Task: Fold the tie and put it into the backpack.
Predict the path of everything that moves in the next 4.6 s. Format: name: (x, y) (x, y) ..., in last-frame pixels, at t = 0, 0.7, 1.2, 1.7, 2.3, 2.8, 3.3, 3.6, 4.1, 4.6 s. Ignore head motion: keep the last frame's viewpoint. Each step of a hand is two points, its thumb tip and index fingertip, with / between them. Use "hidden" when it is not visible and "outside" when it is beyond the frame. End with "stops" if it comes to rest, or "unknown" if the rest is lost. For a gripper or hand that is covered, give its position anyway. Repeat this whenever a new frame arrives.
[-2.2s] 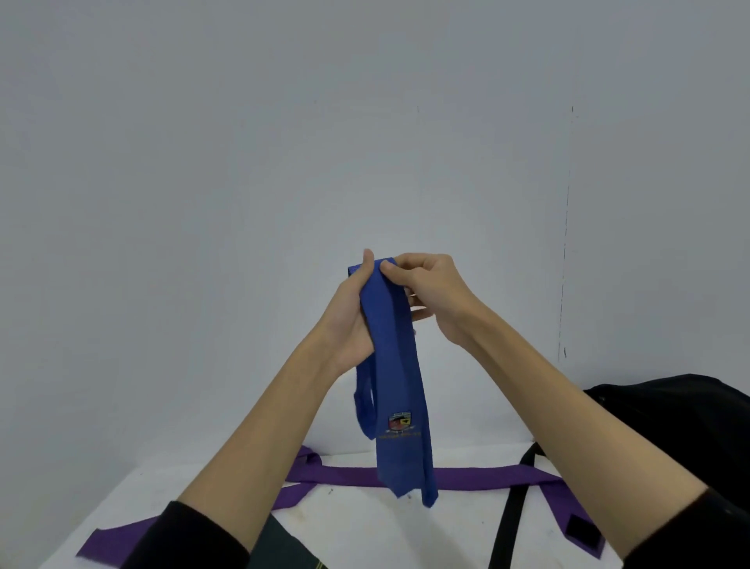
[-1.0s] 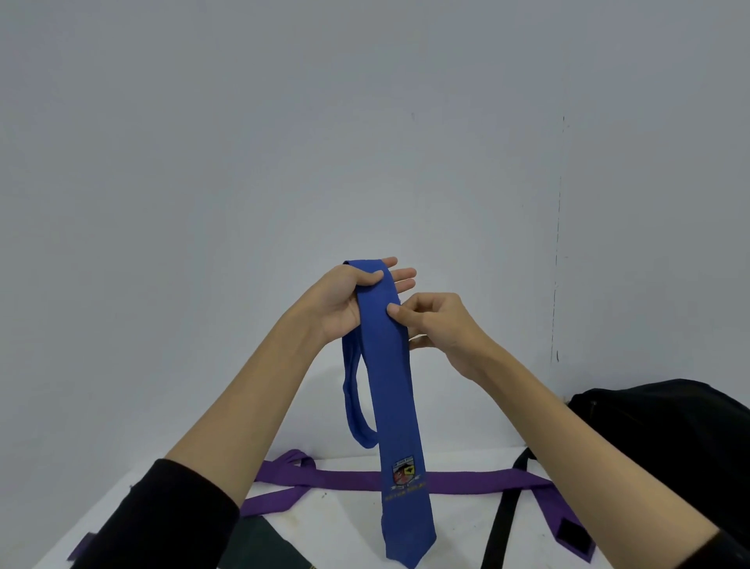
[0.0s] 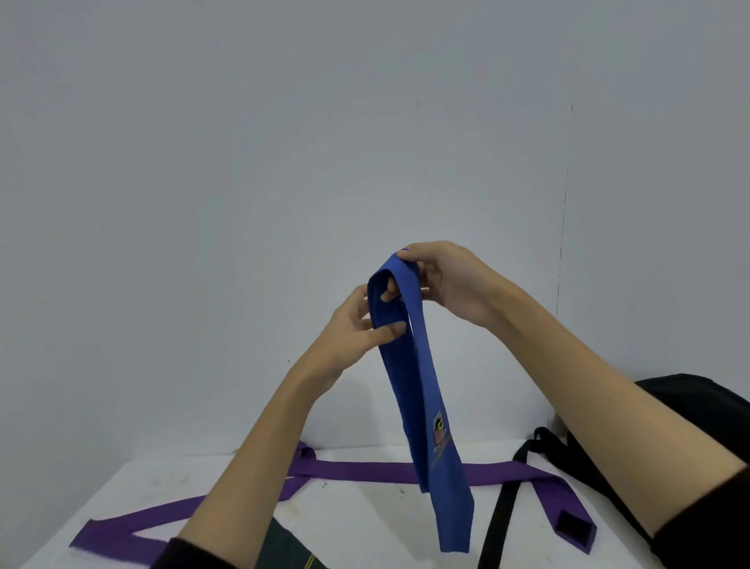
blue tie with crest: (420, 375) (462, 337) (459, 351) (449, 346) (442, 381) (434, 381) (423, 397) (409, 406) (409, 399) (416, 396)
left hand: (405, 323)/(397, 290) (391, 402)/(409, 406) (392, 414)/(397, 451) (408, 367)/(393, 341) (453, 364)/(448, 356) (375, 307)/(380, 284) (391, 287)/(406, 277) (382, 288)/(401, 274) (393, 299)/(403, 279) (395, 298)/(405, 284)
right hand: (397, 256)/(390, 276) (442, 235)/(426, 251) (442, 237)/(440, 255) (429, 249)/(424, 266) (430, 255)/(429, 265) (421, 269)/(426, 279) (410, 295)/(406, 308) (407, 315)/(401, 313) (404, 296)/(416, 290) (410, 289)/(422, 284)

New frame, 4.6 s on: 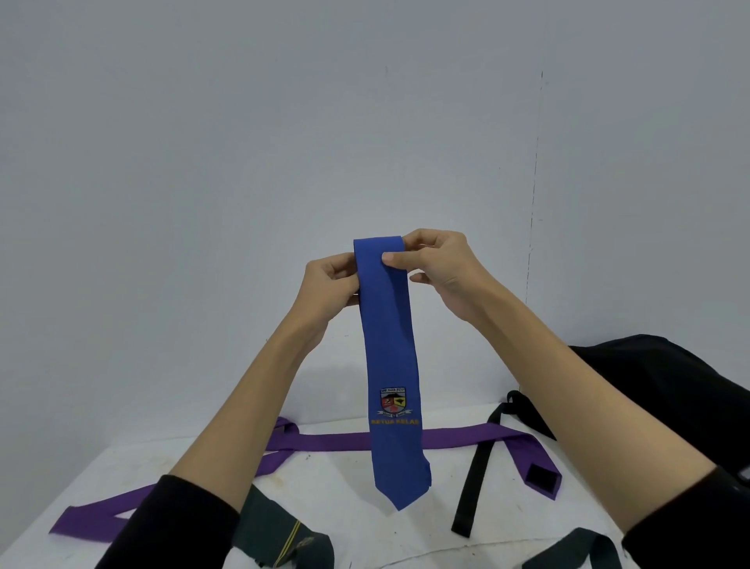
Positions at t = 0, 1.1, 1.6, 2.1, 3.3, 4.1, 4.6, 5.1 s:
blue tie with crest: (391, 364) (401, 356) (394, 358) (408, 380) (395, 370) (393, 371) (392, 362) (404, 371)
left hand: (368, 269)/(378, 255) (411, 339)/(415, 338) (412, 328)/(401, 319) (393, 281)/(397, 280) (353, 254)/(361, 275) (371, 278)/(380, 253) (367, 274)/(374, 248) (370, 262)/(362, 247)
right hand: (382, 259)/(394, 254) (403, 250)/(406, 241) (398, 256)/(401, 242) (392, 263)/(388, 261) (386, 269)/(386, 275) (389, 279)/(384, 274) (388, 274)/(385, 267) (393, 276)/(398, 255)

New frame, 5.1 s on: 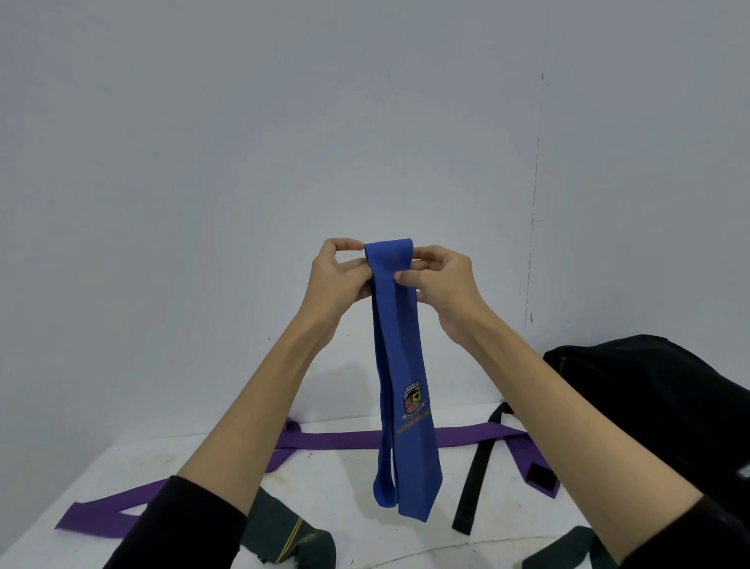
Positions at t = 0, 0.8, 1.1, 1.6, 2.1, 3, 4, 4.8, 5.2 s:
blue tie with crest: (404, 370) (388, 351) (380, 364) (407, 361) (402, 363) (401, 350) (385, 406) (402, 414) (401, 418)
left hand: (371, 262)/(364, 248) (381, 219)/(370, 223) (375, 229)/(366, 233) (401, 258)/(401, 251) (427, 390)/(438, 371) (416, 419)/(419, 400) (399, 338)/(402, 337) (405, 340)/(415, 341) (405, 366)/(418, 371)
right hand: (394, 276)/(399, 256) (374, 300)/(367, 307) (369, 335)/(365, 333) (393, 248)/(384, 255) (401, 236)/(394, 244) (401, 233)/(393, 240) (401, 364)/(376, 333) (396, 347)/(388, 347) (423, 345)/(400, 342)

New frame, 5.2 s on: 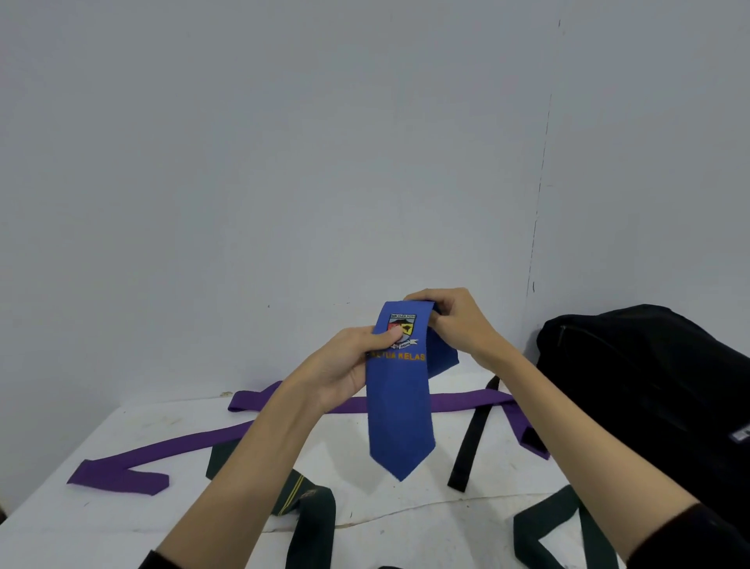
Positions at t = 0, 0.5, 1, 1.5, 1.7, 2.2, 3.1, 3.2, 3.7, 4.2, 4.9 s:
blue tie with crest: (400, 381) (395, 372) (400, 348) (393, 348) (394, 341) (401, 347) (387, 340) (386, 340) (397, 341) (392, 334) (384, 328)
left hand: (405, 330)/(418, 336) (397, 309)/(404, 302) (394, 291)/(397, 285) (384, 289)/(387, 284) (393, 288)/(399, 283) (398, 285)/(404, 283) (381, 279)/(382, 275) (381, 278)/(382, 276) (395, 282)/(392, 280) (389, 274)/(387, 273) (377, 266)/(374, 264)
right hand: (423, 311)/(400, 307) (399, 334)/(388, 322) (383, 349)/(388, 332) (377, 365)/(389, 335) (393, 323)/(409, 309) (396, 321)/(383, 314) (388, 327)/(381, 317) (385, 328)/(379, 317) (397, 308)/(398, 309) (394, 314)/(404, 310) (383, 345)/(389, 342)

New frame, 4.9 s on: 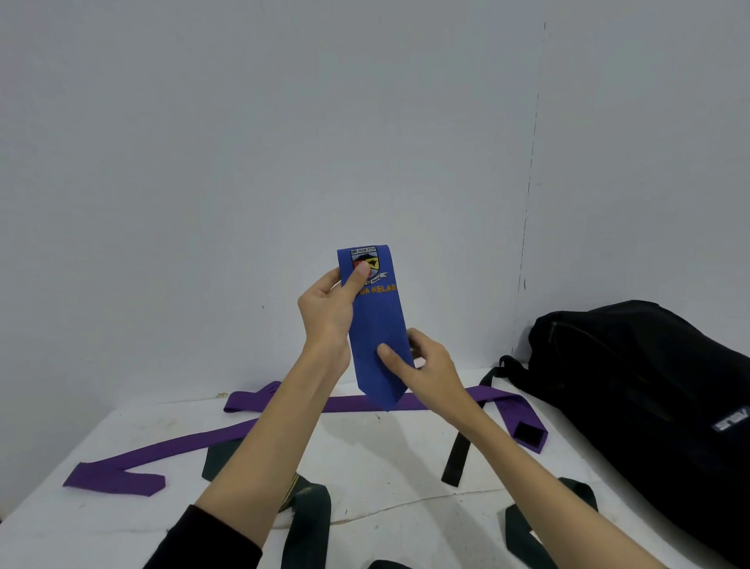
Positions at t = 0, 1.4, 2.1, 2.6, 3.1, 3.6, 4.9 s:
blue tie with crest: (376, 325) (586, 397) (619, 379) (624, 390) (650, 399) hidden hidden
black backpack: (645, 411) (645, 411) outside outside outside (732, 424) (619, 392)
left hand: (368, 264)/(365, 263) (573, 345)/(573, 350) (601, 347)/(617, 350) (618, 359)/(622, 352) (659, 391)/(653, 363) (662, 419)/(661, 413) (378, 409)/(372, 385)
right hand: (375, 343)/(382, 339) (648, 342)/(680, 357) (683, 355)/(705, 356) (677, 357)/(702, 356) (683, 363)/(710, 361) (677, 374)/(701, 372) (431, 399)/(427, 374)

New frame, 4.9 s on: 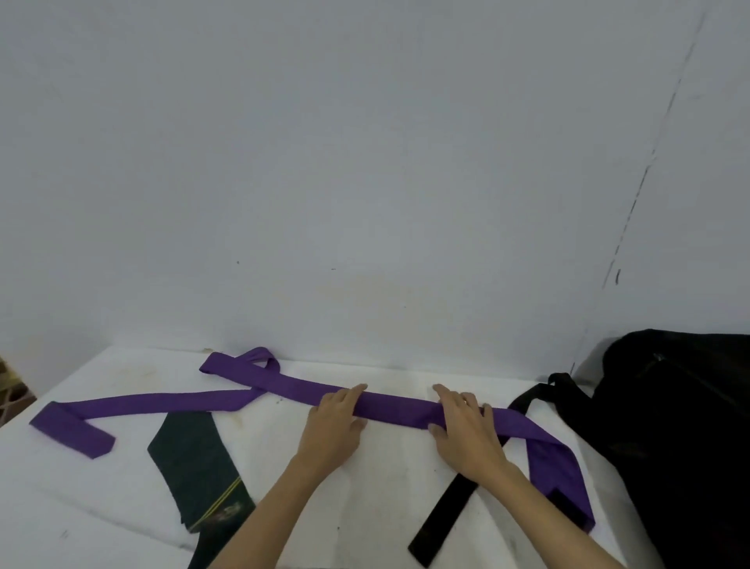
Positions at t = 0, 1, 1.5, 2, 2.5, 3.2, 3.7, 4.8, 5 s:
purple tie: (316, 393) (551, 437) outside outside outside outside outside (711, 413) (673, 380)
left hand: (363, 411)/(363, 378) (550, 300)/(605, 294) outside outside outside unknown
right hand: (434, 415)/(436, 378) (589, 322)/(519, 355) outside unknown

